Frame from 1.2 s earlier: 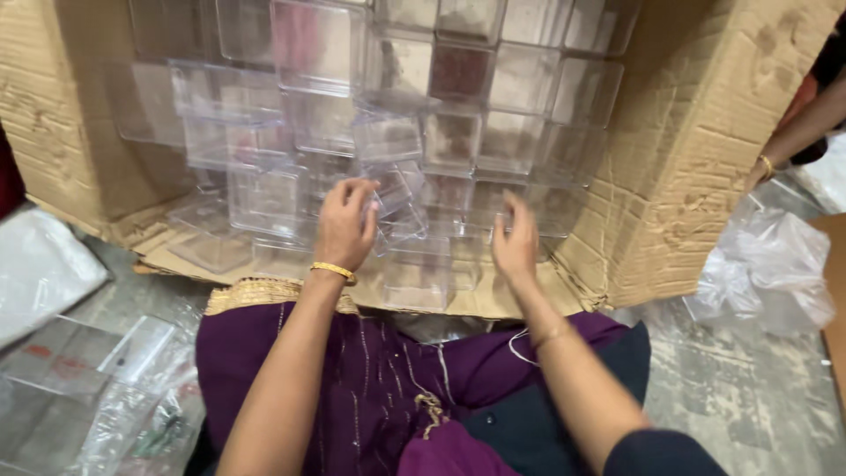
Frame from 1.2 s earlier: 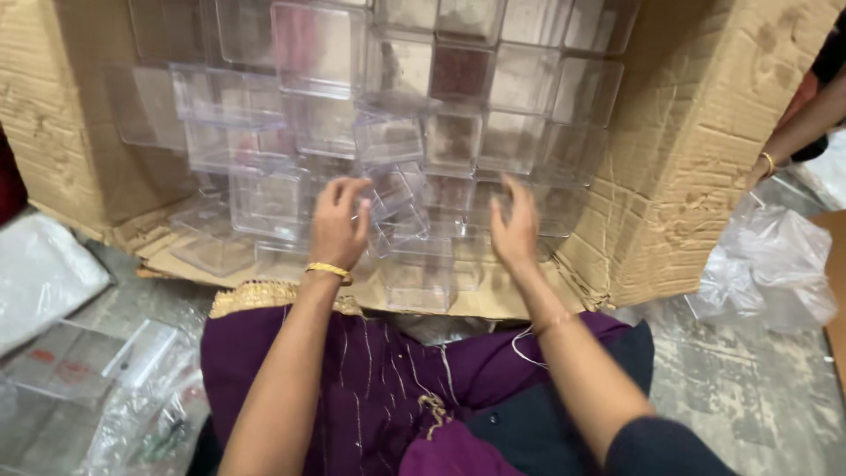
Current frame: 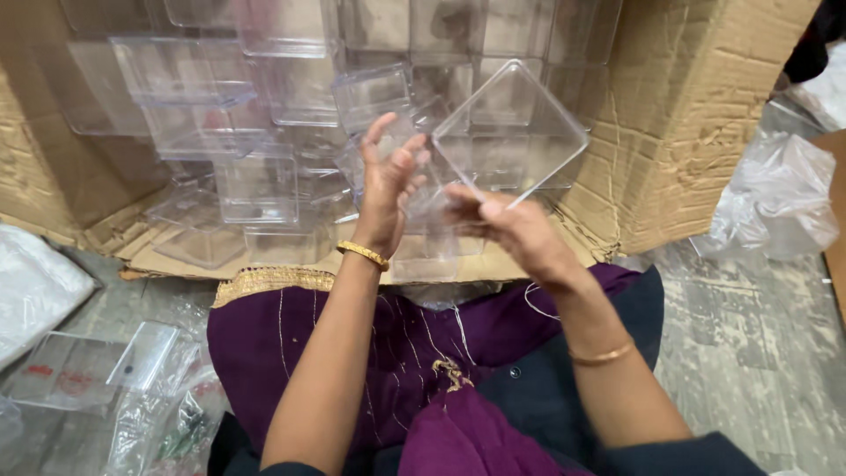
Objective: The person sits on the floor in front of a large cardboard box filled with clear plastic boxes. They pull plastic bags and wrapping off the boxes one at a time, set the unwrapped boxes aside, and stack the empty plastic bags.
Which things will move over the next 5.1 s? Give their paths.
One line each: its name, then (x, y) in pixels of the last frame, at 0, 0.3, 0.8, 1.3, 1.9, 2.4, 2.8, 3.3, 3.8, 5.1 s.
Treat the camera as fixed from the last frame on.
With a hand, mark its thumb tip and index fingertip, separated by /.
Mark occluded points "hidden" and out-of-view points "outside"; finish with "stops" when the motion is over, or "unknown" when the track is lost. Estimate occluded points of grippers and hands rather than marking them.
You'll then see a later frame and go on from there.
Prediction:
clear plastic box: (430, 192) (437, 199) (440, 252) (455, 255) (467, 262) (473, 274) (473, 313) (439, 254) (433, 223) hidden
clear square plastic lid: (510, 138) (561, 139) (484, 252) (496, 257) (495, 266) (501, 277) (473, 293) (440, 245) (437, 206) hidden
left hand: (394, 151)/(386, 118) (389, 161)/(418, 154) (417, 197)/(454, 209) (443, 215)/(463, 214) (455, 222)/(466, 223) (460, 234)/(475, 237) (434, 260)/(465, 235) (332, 230)/(408, 206) (440, 205)/(428, 174) (527, 200)/(534, 188)
right hand: (501, 208)/(472, 195) (573, 187)/(585, 138) (481, 310)/(495, 216) (469, 319)/(510, 199) (470, 332)/(516, 210) (476, 344)/(517, 216) (488, 278)/(445, 229) (446, 296)/(481, 214) (442, 215)/(453, 173) unknown

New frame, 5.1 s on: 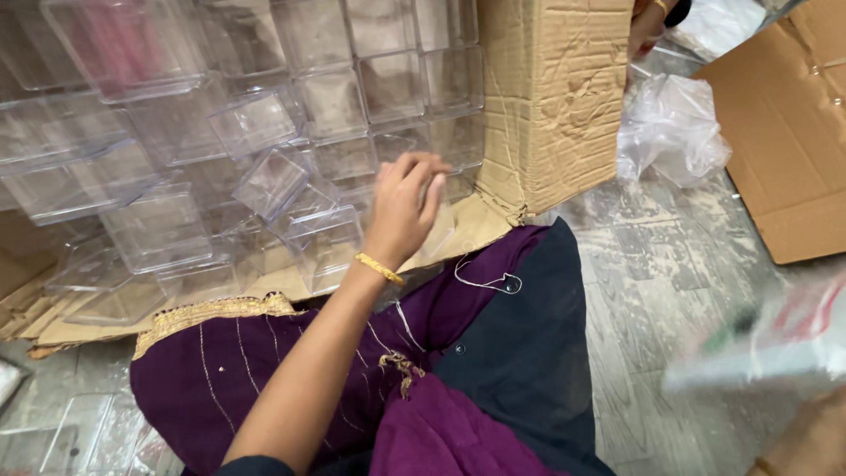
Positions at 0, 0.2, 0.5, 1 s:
white pack of plastic bags: (755, 182) (763, 156) (344, 246) (368, 257)
left hand: (441, 183)/(445, 171) (457, 155)/(484, 142) (294, 220)/(333, 143) (337, 310)/(375, 249)

